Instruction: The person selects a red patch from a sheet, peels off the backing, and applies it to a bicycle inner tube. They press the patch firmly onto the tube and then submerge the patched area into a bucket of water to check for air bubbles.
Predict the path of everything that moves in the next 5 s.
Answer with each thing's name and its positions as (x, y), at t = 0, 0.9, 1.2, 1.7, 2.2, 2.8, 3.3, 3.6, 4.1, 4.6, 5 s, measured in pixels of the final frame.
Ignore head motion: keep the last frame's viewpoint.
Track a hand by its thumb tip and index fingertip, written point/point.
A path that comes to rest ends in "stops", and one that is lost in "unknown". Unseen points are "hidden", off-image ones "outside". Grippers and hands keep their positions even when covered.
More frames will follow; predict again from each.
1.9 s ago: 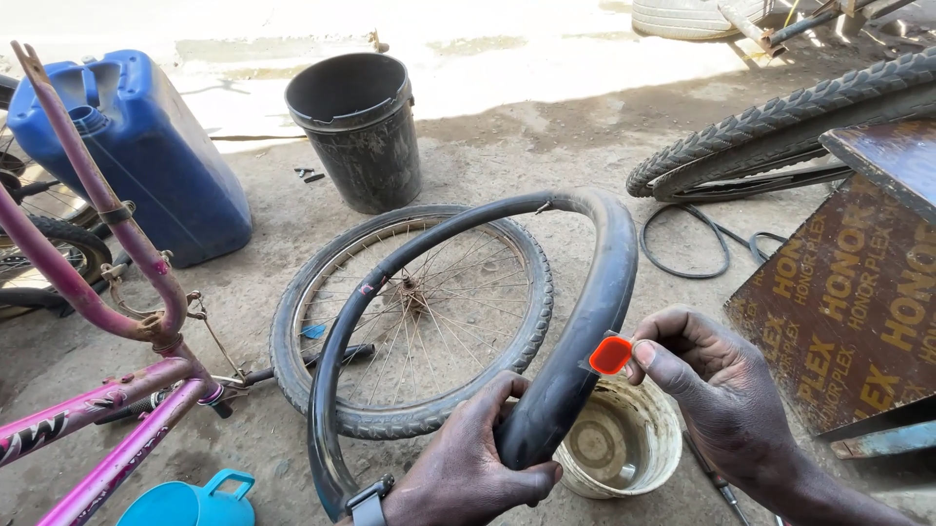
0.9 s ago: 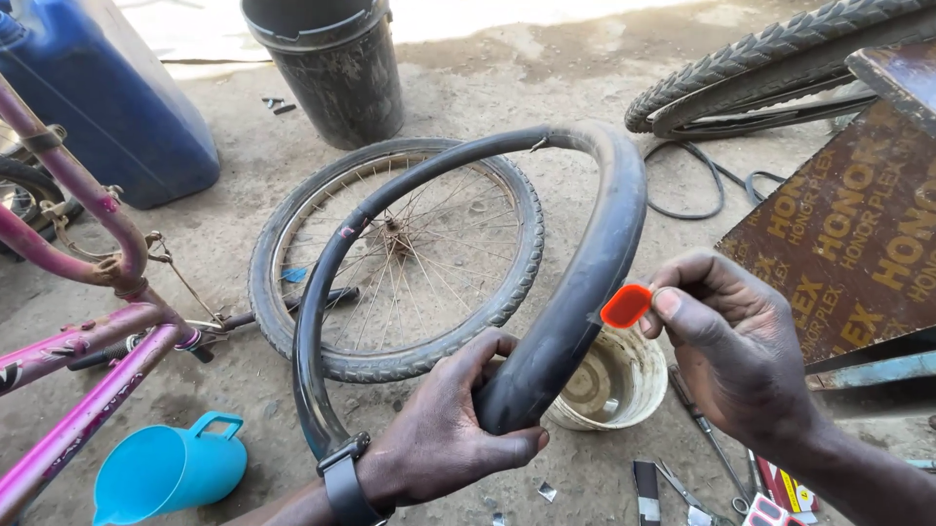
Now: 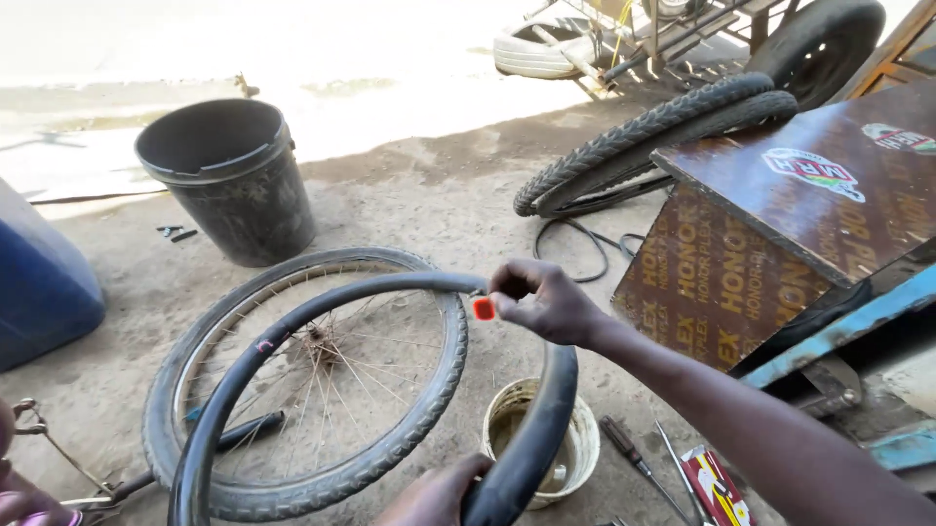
black bicycle inner tube: (556, 383) (510, 338) (523, 346) (483, 349) (483, 344) stops
red and black repair patch: (483, 308) (561, 361) (615, 323) (546, 357) (484, 430) (474, 431) (467, 442) (474, 436) (475, 426) (472, 434) (473, 440)
left hand: (490, 506)/(503, 479) outside/(474, 462) outside/(484, 469) outside/(465, 444) outside/(464, 451) stops
right hand: (498, 297)/(496, 295) (592, 357)/(592, 342) (649, 324)/(643, 308) (575, 364)/(584, 341) (508, 452)/(518, 439) (494, 462)/(510, 433) (479, 476)/(488, 464) (485, 469)/(498, 457) (491, 466)/(510, 430) (486, 468)/(501, 442) (487, 470)/(498, 449)

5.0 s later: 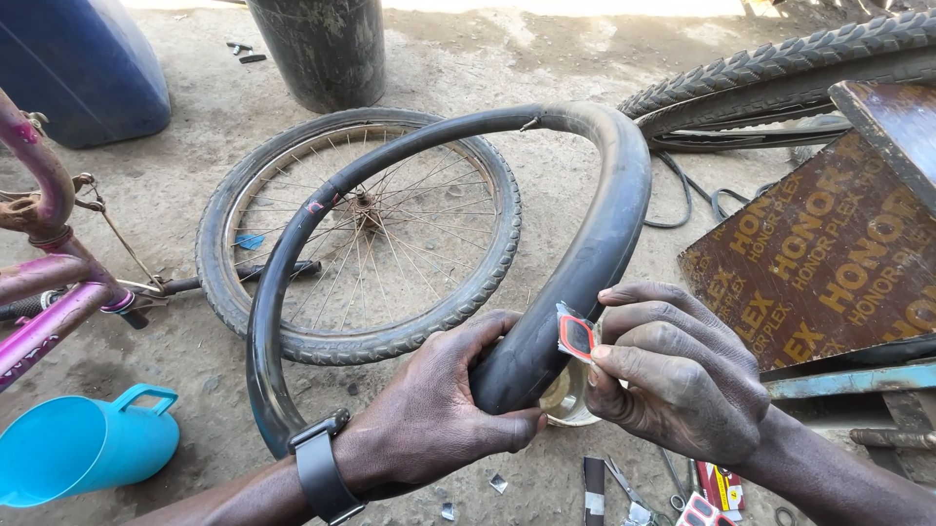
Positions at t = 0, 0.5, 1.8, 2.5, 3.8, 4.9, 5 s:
red and black repair patch: (578, 338) (570, 337) (562, 335) (590, 314) (575, 323) (558, 331) (558, 331)
right hand: (582, 373)/(612, 355) (569, 373)/(595, 358) (561, 370)/(574, 362) (609, 339)/(637, 316) (584, 367)/(612, 343) (560, 371)/(576, 361) (558, 371)/(574, 361)

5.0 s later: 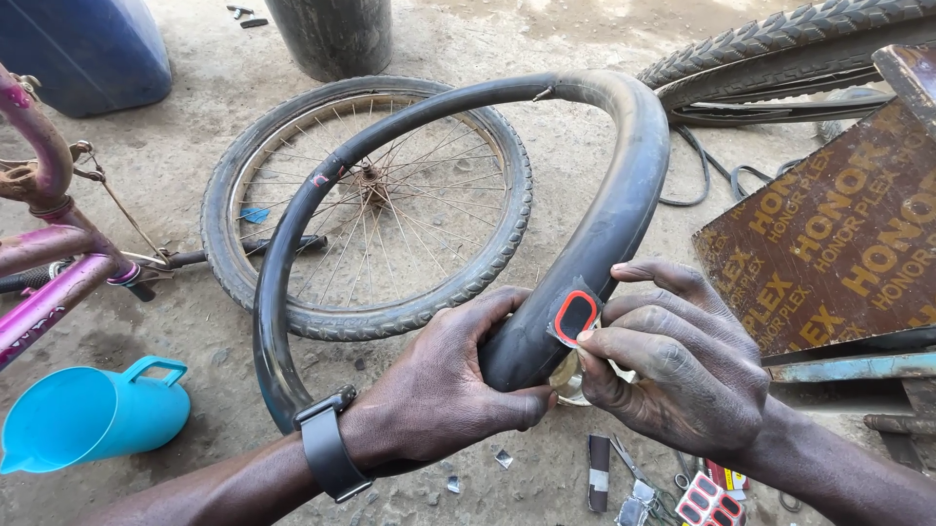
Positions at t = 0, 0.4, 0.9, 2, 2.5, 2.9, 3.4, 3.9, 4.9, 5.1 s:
black bicycle inner tube: (626, 209) (626, 208) (626, 209) (613, 202) (597, 202) (600, 199) (603, 210) (612, 104) (655, 165) (643, 137)
red and black repair patch: (576, 316) (572, 315) (567, 316) (562, 315) (540, 332) (535, 326) (547, 270) (558, 220) hidden hidden
left hand: (538, 407)/(549, 323) (540, 405)/(551, 322) (540, 404)/(550, 321) (539, 380)/(544, 313) (541, 323)/(533, 336) (542, 340)/(541, 320) (559, 325)/(560, 316) (580, 243)/(547, 233) (624, 256)/(622, 252) (619, 246)/(618, 235)
right hand: (575, 357)/(593, 348) (573, 350)/(582, 346) (587, 342)/(577, 317) (584, 325)/(567, 292) (597, 347)/(596, 327) (625, 315)/(614, 311) (555, 313)/(537, 317) (568, 210)/(558, 209) (618, 220)/(617, 227) (622, 217)/(602, 221)

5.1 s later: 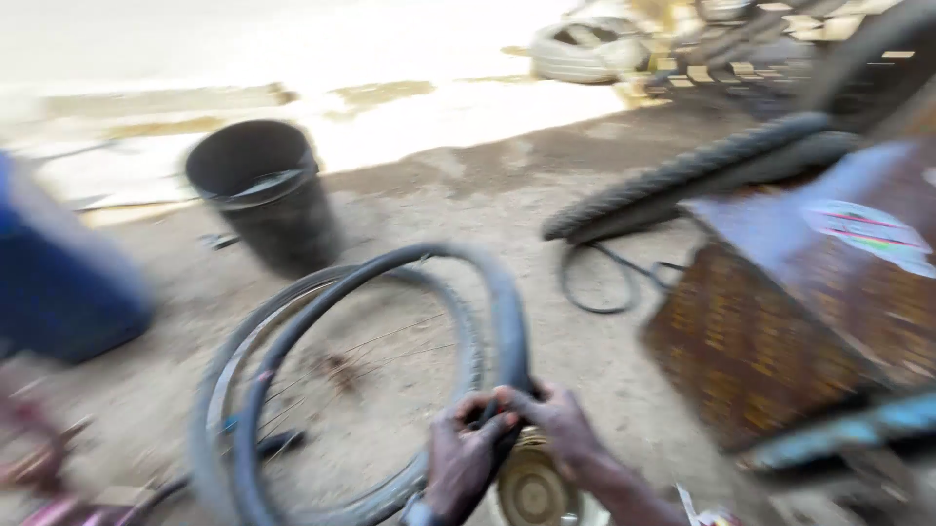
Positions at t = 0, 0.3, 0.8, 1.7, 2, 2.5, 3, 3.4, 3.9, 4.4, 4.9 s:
black bicycle inner tube: (509, 324) (491, 322) (500, 315) (502, 306) (508, 307) (505, 301) (487, 308) (469, 301) (439, 311) (433, 313) (420, 316)
red and black repair patch: hidden hidden hidden (501, 407) (502, 406) (505, 407) (493, 408) (482, 391) (452, 420) (454, 415) (440, 414)
left hand: (513, 422)/(512, 409) (487, 432)/(478, 413) (488, 434)/(476, 420) (483, 439)/(476, 419) (483, 442)/(476, 433) (492, 428)/(485, 432) (474, 432)/(470, 424) (438, 402)/(441, 388) (441, 364)/(454, 359) (437, 363)/(460, 362) (429, 354)/(440, 358)
right hand: (509, 395)/(500, 395) (501, 396)/(490, 392) (514, 391)/(514, 386) (514, 381)/(517, 380) (515, 385)/(523, 375) (510, 383)/(521, 375) (504, 383)/(514, 379) (481, 401)/(472, 383) (450, 436)/(440, 418) (446, 425)/(444, 422) (420, 424)/(426, 430)

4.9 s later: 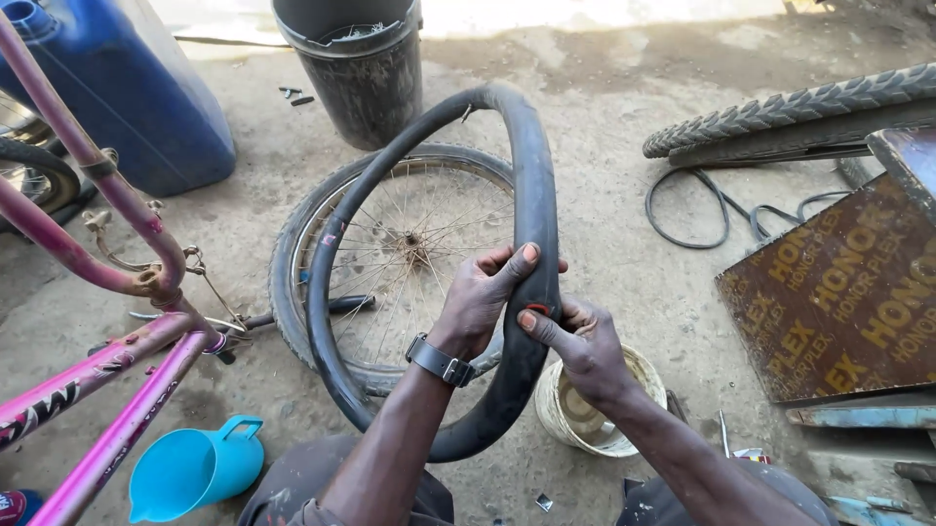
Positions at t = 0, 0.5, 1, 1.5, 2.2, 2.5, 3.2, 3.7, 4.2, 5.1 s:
red and black repair patch: (537, 313) (531, 323) (532, 326) (537, 328) (554, 330) (554, 329) (515, 330) (524, 328) (535, 332) (534, 319)
left hand: (539, 248)/(546, 256) (542, 256)/(536, 264) (546, 256)/(538, 268) (549, 257)/(550, 269) (554, 269)/(557, 281) (552, 268)/(557, 277) (520, 252)/(528, 271) (523, 254)/(534, 267) (544, 259)/(542, 275) (533, 256)/(548, 260)
right hand: (514, 318)/(516, 326) (546, 316)/(519, 306) (531, 330)/(514, 319) (541, 318)/(525, 306) (556, 317)/(549, 309) (555, 317)/(553, 309) (517, 353)/(509, 306) (535, 324)/(512, 304) (519, 348)/(517, 329) (531, 331)/(517, 315)

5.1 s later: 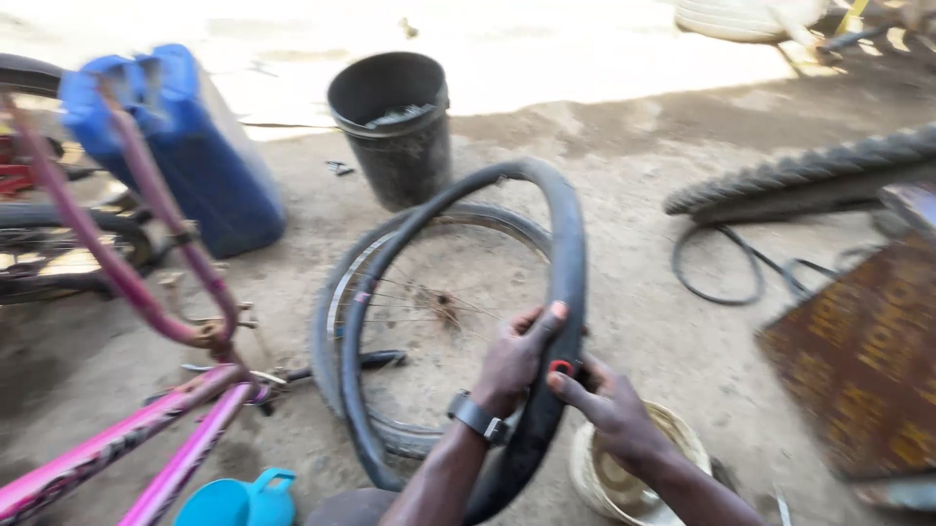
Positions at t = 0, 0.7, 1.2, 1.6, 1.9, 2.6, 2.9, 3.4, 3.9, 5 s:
black bicycle inner tube: (567, 263) (563, 270) (558, 276) (587, 267) (616, 356) (624, 344) (619, 344) (607, 332) (567, 326) (585, 384)
red and black repair patch: (560, 371) (559, 371) (553, 367) (584, 341) (605, 438) (605, 437) (612, 416) (585, 398) (544, 373) (552, 440)
small cream bucket of water: (638, 465) (638, 465) (638, 465) (638, 465) (638, 465) (638, 465) (638, 465) (638, 465) (633, 475) (497, 525)
left hand: (556, 311)/(571, 314) (554, 316)/(573, 321) (544, 313)/(570, 328) (565, 329)/(562, 318) (604, 454)/(591, 413) (599, 455)/(587, 415) (612, 431)/(596, 384) (619, 420)/(598, 423) (554, 377)/(544, 393) (553, 435)/(526, 435)
right hand: (557, 382)/(544, 367) (550, 378)/(544, 369) (547, 376)/(543, 367) (574, 350)/(575, 360) (690, 307)/(689, 302) (696, 277)/(677, 260) (634, 325)/(640, 331) (615, 312)/(611, 318) (661, 465)/(658, 451) (569, 444)/(556, 445)

